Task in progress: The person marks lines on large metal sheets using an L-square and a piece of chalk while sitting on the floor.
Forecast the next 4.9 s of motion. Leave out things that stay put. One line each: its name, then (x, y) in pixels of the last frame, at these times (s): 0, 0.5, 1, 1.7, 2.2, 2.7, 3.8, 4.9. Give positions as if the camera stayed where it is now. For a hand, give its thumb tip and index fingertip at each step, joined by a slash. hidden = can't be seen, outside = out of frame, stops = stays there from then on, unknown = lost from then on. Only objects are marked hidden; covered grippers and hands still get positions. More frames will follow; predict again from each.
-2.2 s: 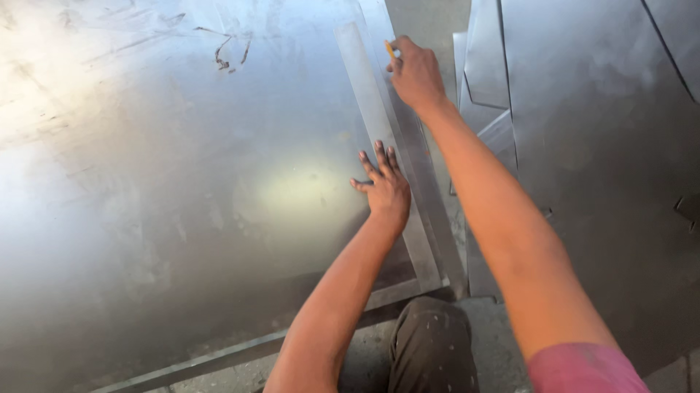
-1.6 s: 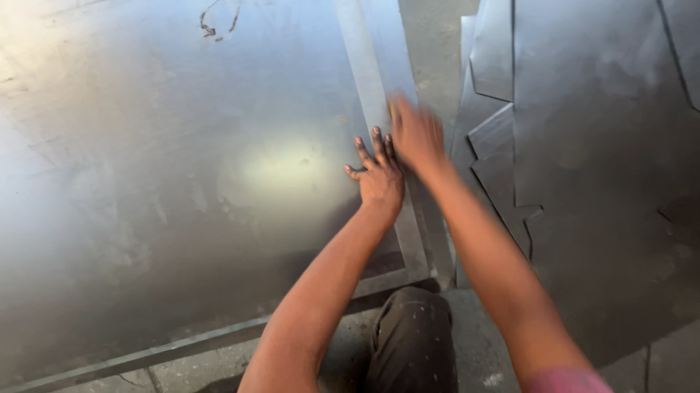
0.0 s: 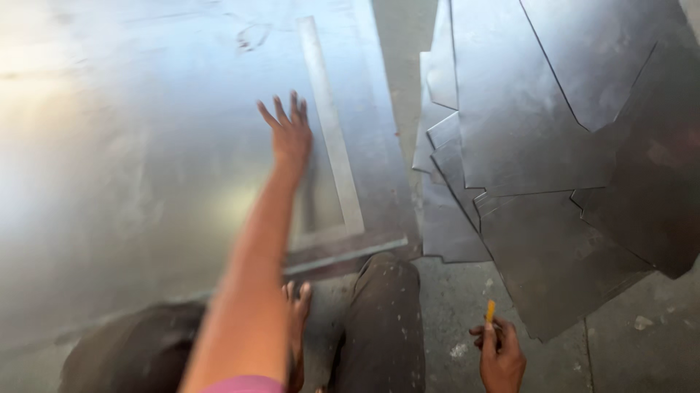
yellow marking chalk: (490, 311) (324, 235) hidden hidden (211, 230) hidden hidden hidden
long toothed saw blade: hidden outside outside outside outside outside (263, 78) outside
left hand: (305, 134)/(303, 88) outside outside outside outside outside (184, 237)/(182, 226) outside
right hand: (485, 317)/(484, 312) (312, 240)/(320, 228) unknown

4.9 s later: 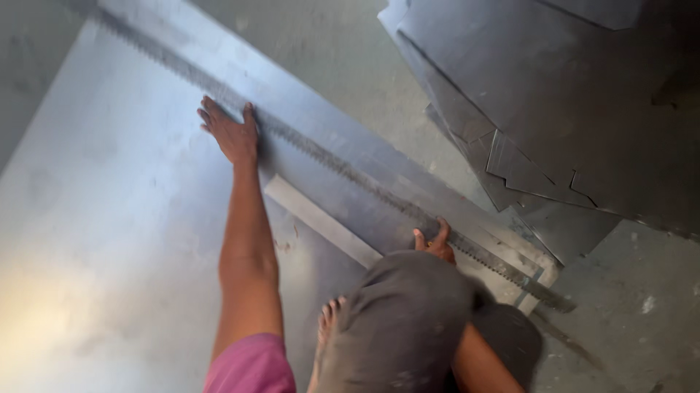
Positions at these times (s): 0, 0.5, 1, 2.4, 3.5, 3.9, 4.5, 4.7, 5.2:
metal L-square: (348, 240) (348, 240) (348, 240) (348, 240) (348, 240) (348, 240) (348, 240) (348, 240) (335, 266)
yellow marking chalk: hidden hidden hidden hidden outside outside (299, 90) (386, 133) (570, 223)
long toothed saw blade: (312, 150) (315, 139) (338, 167) (324, 155) (220, 82) (220, 82) (220, 82) (220, 82) (371, 60)
left hand: (254, 97)/(198, 84) (268, 97)/(218, 79) unknown
right hand: (415, 228)/(443, 216) (428, 223)/(448, 215) (424, 226)/(440, 220) (429, 232)/(446, 226) (156, 7)/outside outside (474, 231)/(457, 214) (431, 262)/(433, 253) (559, 231)/(569, 203)

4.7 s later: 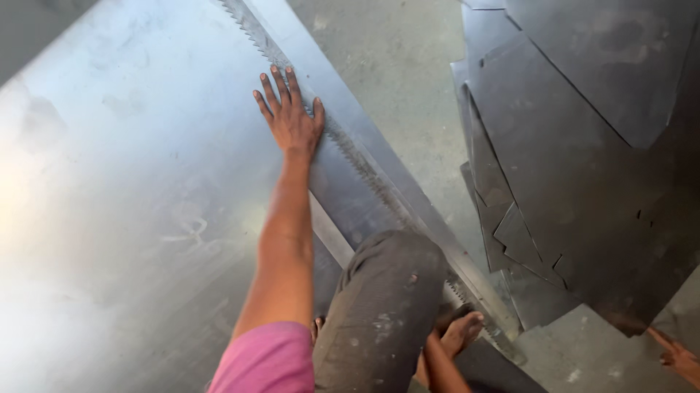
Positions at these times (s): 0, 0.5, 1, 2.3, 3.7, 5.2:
metal L-square: (335, 238) (335, 273) hidden (393, 300) stops
yellow marking chalk: (436, 181) (552, 303) hidden outside (429, 361) (437, 375)
long toothed saw blade: (352, 155) (417, 101) hidden hidden hidden hidden
left hand: (320, 99)/(292, 64) (302, 263)/(313, 234) (355, 238)/(364, 219) (355, 274)/(362, 254) (354, 276)/(361, 255) (350, 269)/(358, 253)
right hand: (416, 291)/(420, 283) (541, 306)/(557, 286) (521, 369)/(543, 338) outside (429, 364)/(432, 361) (434, 370)/(440, 369)

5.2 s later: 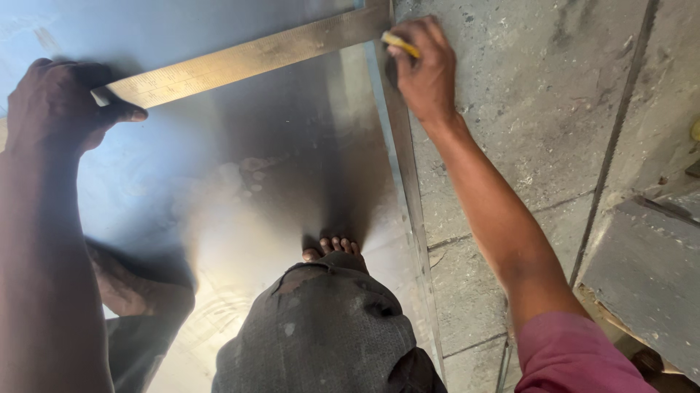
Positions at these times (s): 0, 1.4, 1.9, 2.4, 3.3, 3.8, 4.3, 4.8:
yellow marking chalk: (400, 45) (379, 51) (366, 44) (366, 45) (372, 52) (371, 107) (380, 105) (390, 69)
left hand: (141, 119)/(118, 93) (156, 107)/(134, 76) (153, 106)/(136, 88) (149, 110)/(128, 79) (152, 119)/(116, 75) (145, 119)/(123, 90) (152, 114)/(131, 76) (154, 114)/(128, 78)
right hand: (392, 46)/(392, 35) (370, 54)/(372, 43) (373, 45)/(371, 42) (372, 46)/(372, 42) (370, 52)/(371, 46) (365, 121)/(363, 110) (370, 108)/(372, 97) (381, 69)/(382, 59)

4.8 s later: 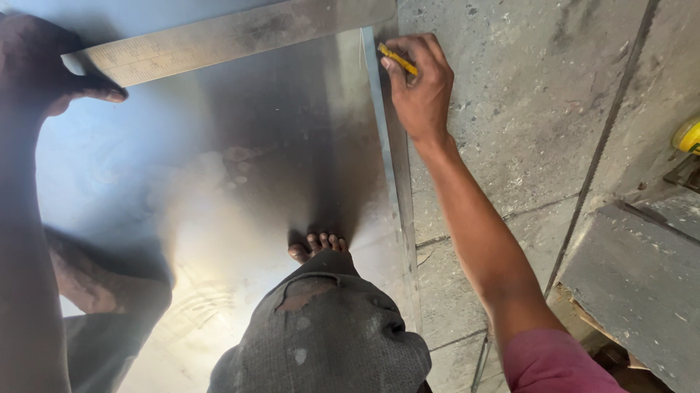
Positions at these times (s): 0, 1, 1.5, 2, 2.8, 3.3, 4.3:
metal L-square: (202, 45) (195, 49) (202, 45) (181, 58) (117, 79) (88, 79) (144, 70)
yellow marking chalk: (397, 59) (376, 48) (365, 43) (342, 54) (304, 73) (306, 67) (74, 126)
left hand: (136, 96)/(107, 55) (132, 101)/(98, 65) (132, 98)/(105, 67) (72, 135)/(11, 99) outside outside outside
right hand: (387, 59)/(389, 48) (373, 101)/(378, 95) (357, 46)/(360, 40) (333, 83)/(337, 66) (307, 65)/(307, 61) (303, 52)/(324, 23) (75, 131)/(68, 124)

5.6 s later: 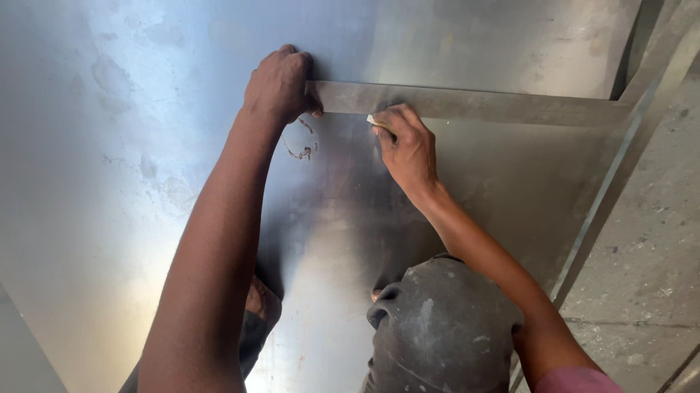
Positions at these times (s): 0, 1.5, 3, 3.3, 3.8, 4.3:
yellow marking chalk: (380, 123) (371, 120) (368, 120) (354, 119) (349, 112) (355, 125)
right hand: (376, 134)/(376, 125) (366, 128)/(368, 121) (363, 151)/(362, 146) (350, 133)/(352, 123) (348, 118)/(348, 110) (349, 139)/(352, 131)

